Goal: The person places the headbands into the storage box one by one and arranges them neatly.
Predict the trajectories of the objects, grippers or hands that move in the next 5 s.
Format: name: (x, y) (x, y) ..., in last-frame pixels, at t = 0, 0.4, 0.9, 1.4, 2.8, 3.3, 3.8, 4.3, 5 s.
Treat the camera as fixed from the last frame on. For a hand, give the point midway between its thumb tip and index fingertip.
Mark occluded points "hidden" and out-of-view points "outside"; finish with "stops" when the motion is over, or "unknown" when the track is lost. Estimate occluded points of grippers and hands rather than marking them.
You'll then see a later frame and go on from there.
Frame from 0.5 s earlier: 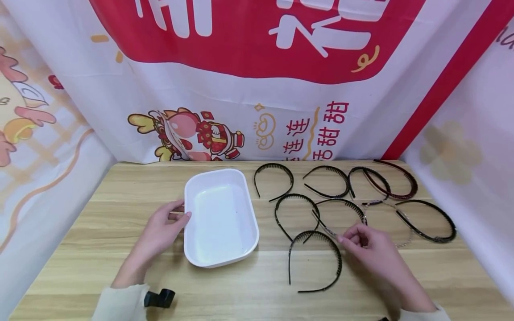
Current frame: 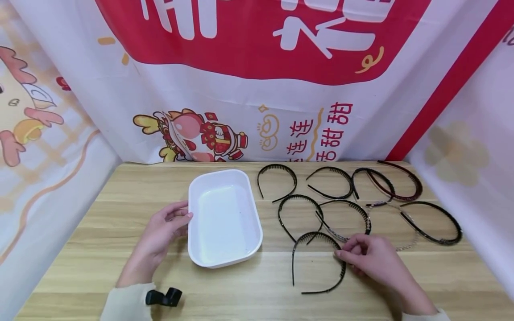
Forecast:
black toothed headband: (319, 262) (319, 262) (318, 262) (318, 259) (297, 219) (261, 202) (232, 204) (222, 213) (219, 217)
right hand: (334, 253) (335, 253) (334, 252) (335, 251) (315, 210) (282, 195) (252, 194) (235, 199) (234, 204)

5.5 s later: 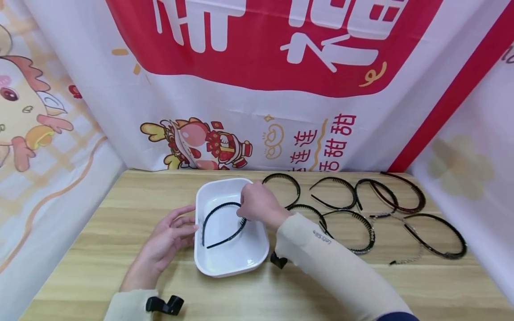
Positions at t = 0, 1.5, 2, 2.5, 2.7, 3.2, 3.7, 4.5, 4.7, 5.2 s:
right hand: (239, 212) (236, 207) (246, 200) (280, 205) (294, 204) (323, 208) (348, 228) (368, 239) stops

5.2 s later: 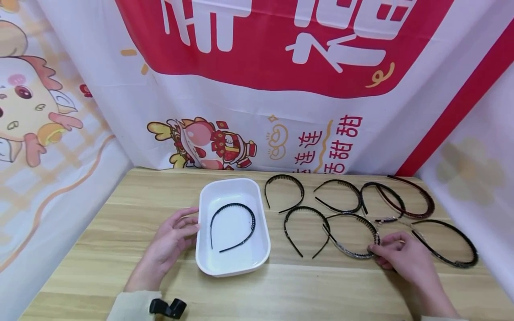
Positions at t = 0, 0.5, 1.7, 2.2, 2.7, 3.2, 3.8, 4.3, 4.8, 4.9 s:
right hand: (372, 242) (372, 242) (373, 240) (369, 241) (399, 241) (415, 257) (415, 261) (415, 257) (423, 254) (428, 254)

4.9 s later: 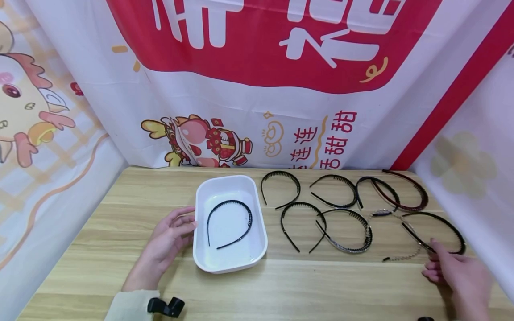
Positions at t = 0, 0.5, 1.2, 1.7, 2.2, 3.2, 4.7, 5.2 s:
black toothed headband with side decoration: (434, 234) (433, 233) (436, 231) (438, 229) (442, 226) (428, 218) (357, 201) (317, 196)
right hand: (422, 247) (433, 252) (441, 246) (443, 246) (445, 246) (432, 236) (375, 201) (333, 192)

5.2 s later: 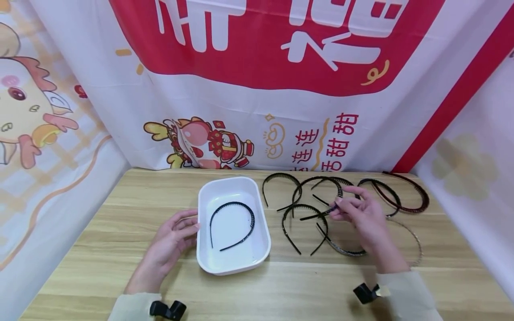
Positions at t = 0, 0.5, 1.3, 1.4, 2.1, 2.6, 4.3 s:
black toothed headband with side decoration: (318, 198) (286, 196) (237, 211) (234, 212) (227, 215) (227, 219) (225, 221)
right hand: (335, 194) (303, 190) (251, 196) (247, 196) (240, 199) (238, 203) (233, 206)

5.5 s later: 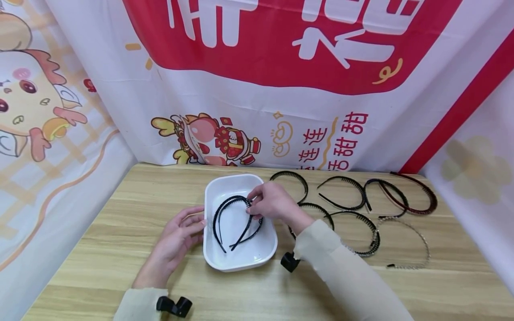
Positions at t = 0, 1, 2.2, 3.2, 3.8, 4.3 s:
right hand: (243, 206) (243, 202) (251, 204) stops

